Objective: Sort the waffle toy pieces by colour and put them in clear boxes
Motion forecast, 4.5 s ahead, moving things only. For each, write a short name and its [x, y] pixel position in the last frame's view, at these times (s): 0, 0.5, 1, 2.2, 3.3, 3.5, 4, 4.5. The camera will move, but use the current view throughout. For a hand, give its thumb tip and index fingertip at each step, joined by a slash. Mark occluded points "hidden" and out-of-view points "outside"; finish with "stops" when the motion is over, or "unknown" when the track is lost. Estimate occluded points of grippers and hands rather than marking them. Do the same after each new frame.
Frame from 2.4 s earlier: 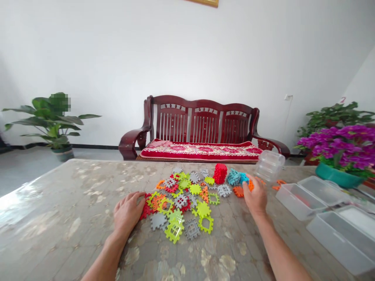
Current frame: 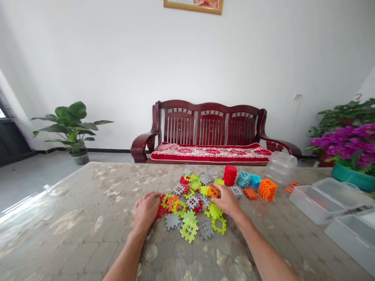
orange waffle piece with round hole: [213, 192] [213, 191] [259, 178] [250, 193] stops
right hand: [214, 198]/[213, 185] [214, 196]/[213, 182] [255, 180]/[259, 172] [230, 198]/[226, 190] [221, 199]/[214, 193] [214, 191]/[211, 188] [209, 193]/[204, 185] [193, 195]/[185, 191]

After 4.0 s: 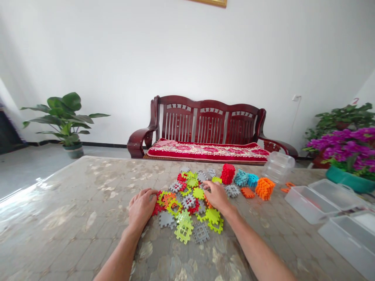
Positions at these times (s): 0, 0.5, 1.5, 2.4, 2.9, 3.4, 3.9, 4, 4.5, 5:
orange lattice waffle piece: [168, 199] [168, 199] [212, 195] [244, 183] [248, 190] stops
right hand: [206, 191]/[202, 183] [190, 193]/[182, 188] [220, 193]/[212, 190] [240, 186]/[245, 179] [246, 191]/[252, 185] [246, 192]/[252, 187] [219, 189]/[214, 187] [214, 187]/[211, 185] [212, 183]/[208, 185] [213, 183]/[207, 183]

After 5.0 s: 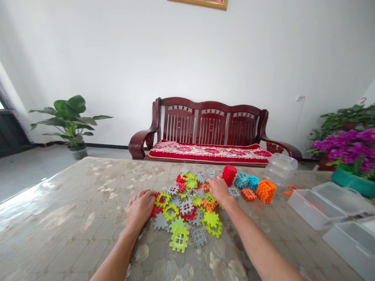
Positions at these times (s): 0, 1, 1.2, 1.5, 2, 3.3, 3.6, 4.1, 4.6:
orange waffle piece: [209, 205] [209, 205] [209, 205] [209, 205] [209, 206] [217, 204] [215, 204] [214, 205] [222, 191]
orange waffle piece: [205, 187] [248, 193] stops
right hand: [212, 185]/[207, 184] [254, 194]/[256, 189] [254, 194]/[254, 190] [234, 195]/[230, 192] [217, 211]/[209, 201] [226, 206]/[214, 194] [224, 204]/[215, 194] [224, 207]/[215, 197] [230, 195]/[226, 188]

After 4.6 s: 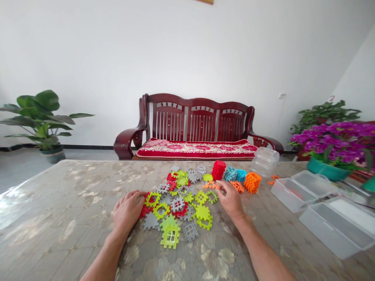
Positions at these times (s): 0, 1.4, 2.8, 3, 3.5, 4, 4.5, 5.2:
orange waffle piece: [212, 186] [235, 185] stops
grey waffle piece with hole: [209, 185] [209, 185] [209, 185] [209, 185] [204, 187] [203, 196] [220, 184] [221, 187]
right hand: [219, 189]/[216, 182] [240, 186]/[238, 183] [212, 190]/[204, 186] [211, 192]/[204, 188] [210, 192]/[203, 183] [204, 200]/[205, 186] [220, 186]/[224, 176] [220, 187]/[220, 180]

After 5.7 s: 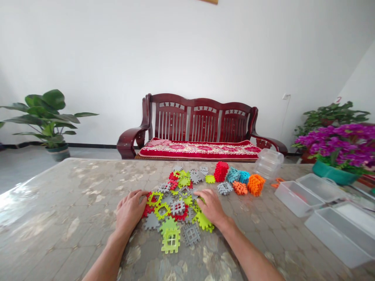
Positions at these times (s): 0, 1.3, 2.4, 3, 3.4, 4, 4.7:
grey waffle piece: [196, 195] [205, 201] [225, 186] stops
right hand: [200, 199]/[193, 194] [205, 204]/[204, 189] [224, 187]/[231, 177] [222, 191]/[227, 178] [225, 193]/[228, 179] [224, 190]/[224, 180] [193, 181]/[194, 172]

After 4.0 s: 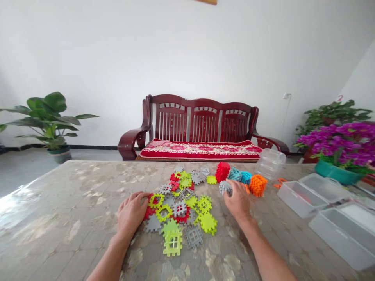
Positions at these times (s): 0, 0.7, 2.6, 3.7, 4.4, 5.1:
solid grey waffle piece: [199, 178] [195, 177] [195, 188] [203, 196] [210, 188] [225, 185]
right hand: [226, 191]/[226, 181] [194, 182]/[195, 173] [202, 193]/[199, 187] [201, 202]/[202, 191] [209, 193]/[208, 180] [224, 187]/[228, 174]

